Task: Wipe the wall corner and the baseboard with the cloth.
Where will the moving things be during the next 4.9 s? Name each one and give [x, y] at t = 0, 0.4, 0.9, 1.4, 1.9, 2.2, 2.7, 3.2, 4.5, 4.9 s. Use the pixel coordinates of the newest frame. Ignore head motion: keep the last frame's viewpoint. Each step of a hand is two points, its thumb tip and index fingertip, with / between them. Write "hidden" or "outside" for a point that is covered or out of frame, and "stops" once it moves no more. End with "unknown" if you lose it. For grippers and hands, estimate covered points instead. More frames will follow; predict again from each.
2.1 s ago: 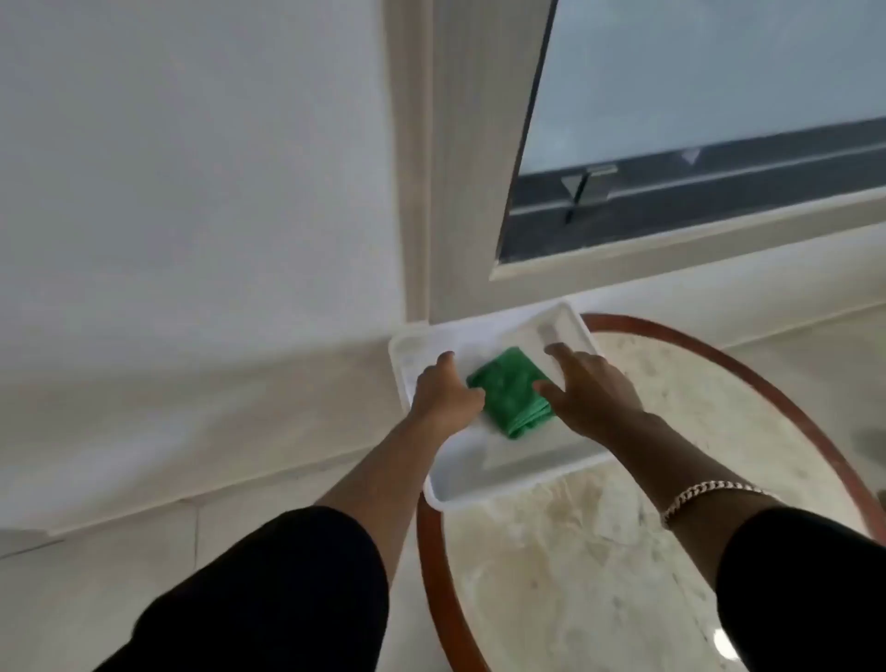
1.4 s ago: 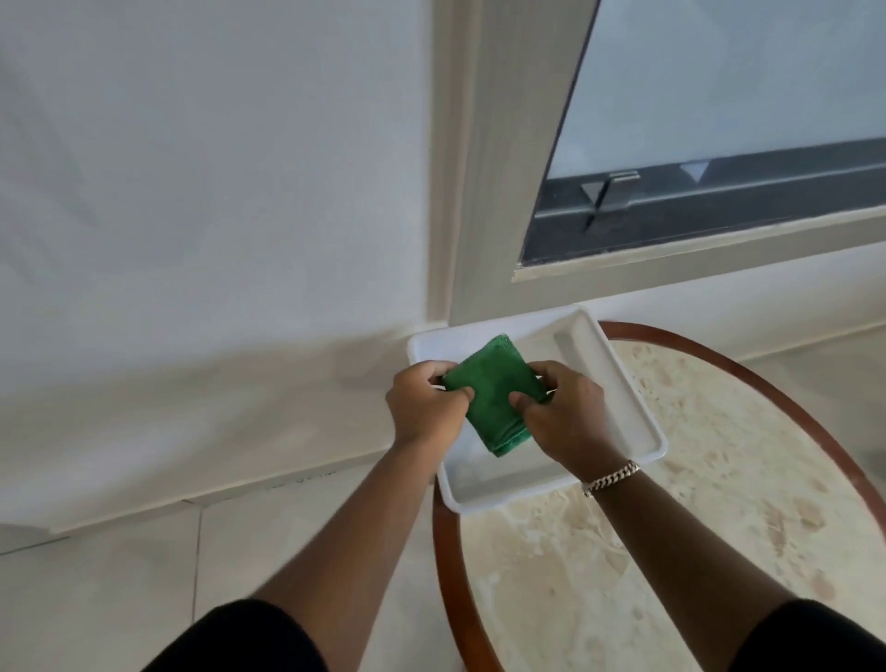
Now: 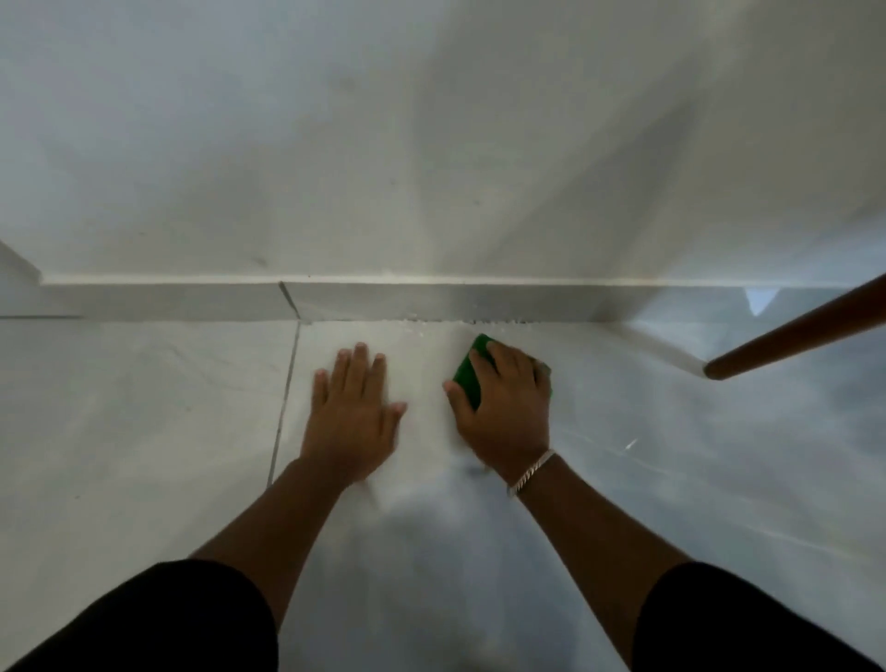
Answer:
green cloth: [482, 371] [540, 348] [521, 350] [495, 344] [509, 348] [592, 351] [482, 336] [455, 337] [512, 341] [483, 333]
left hand: [402, 400]/[378, 357] [389, 402]/[367, 351] [389, 405]/[367, 351] [390, 400]/[368, 354] [391, 403]/[369, 356] [386, 406]/[367, 355] [387, 406]/[367, 353] [366, 414]/[346, 356] stops
right hand: [457, 379]/[477, 361] [527, 351]/[554, 330] [500, 359]/[536, 331] [482, 347]/[504, 327] [467, 349]/[479, 330] [555, 344]/[571, 325] [453, 357]/[457, 330] [430, 342]/[445, 330] [473, 371]/[479, 337] [469, 360]/[456, 336]

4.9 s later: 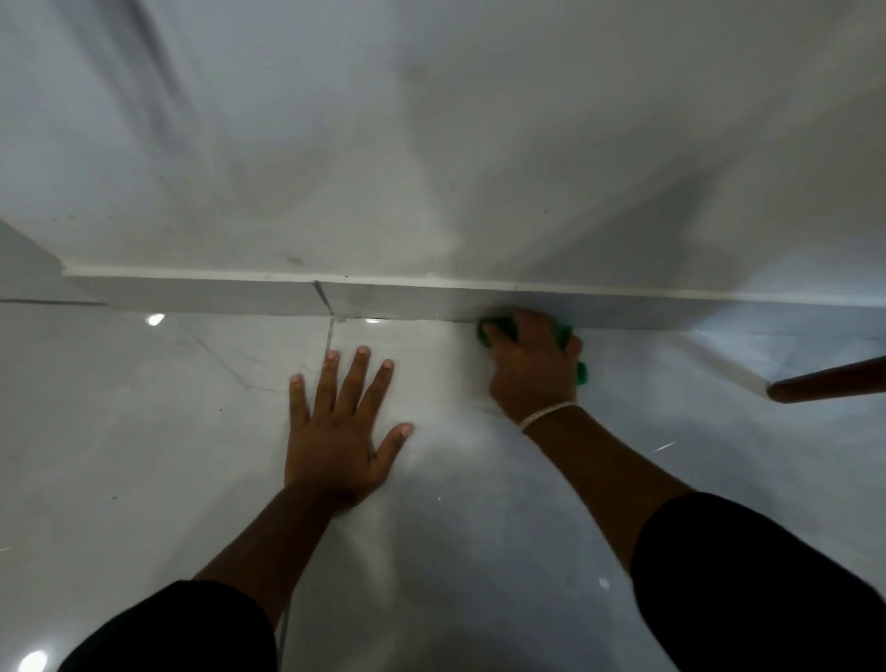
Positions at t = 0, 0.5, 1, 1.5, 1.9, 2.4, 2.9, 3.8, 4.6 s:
green cloth: [532, 342] [480, 347] [544, 363] [528, 344] [486, 345] [630, 358] [514, 336] [511, 336] [450, 335]
right hand: [514, 371]/[500, 342] [431, 368]/[432, 339] [498, 371]/[509, 340] [500, 367]/[490, 339] [449, 371]/[439, 347] [587, 359]/[583, 332] [492, 350]/[505, 326] [496, 336]/[506, 328] [433, 346]/[438, 337]

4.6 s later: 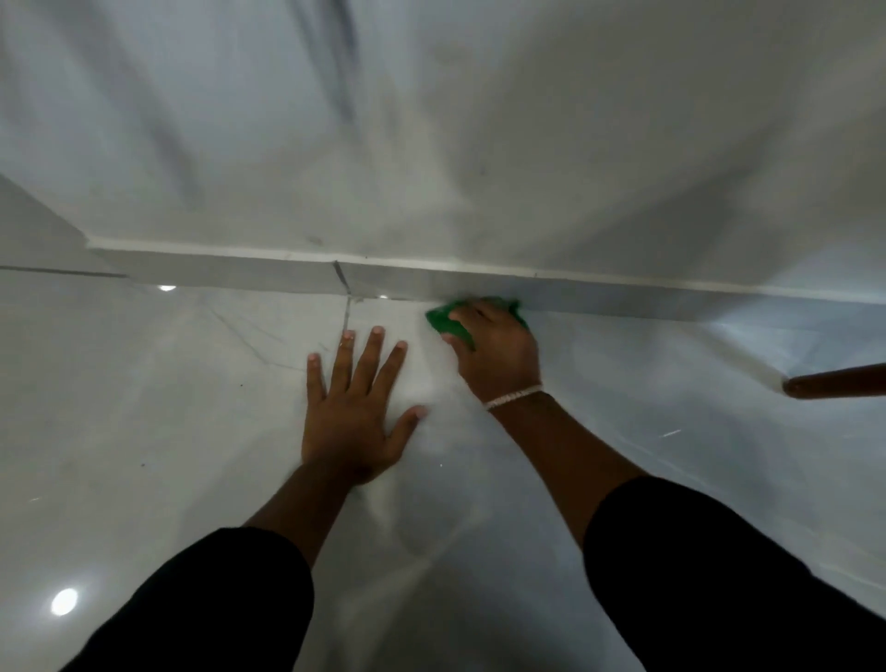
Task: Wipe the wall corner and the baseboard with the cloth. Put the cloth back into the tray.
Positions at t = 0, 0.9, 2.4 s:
green cloth: [468, 319] [430, 382] hidden
left hand: [420, 408]/[397, 344] [390, 397]/[388, 378] unknown
right hand: [450, 329]/[456, 319] [427, 389]/[430, 377] unknown

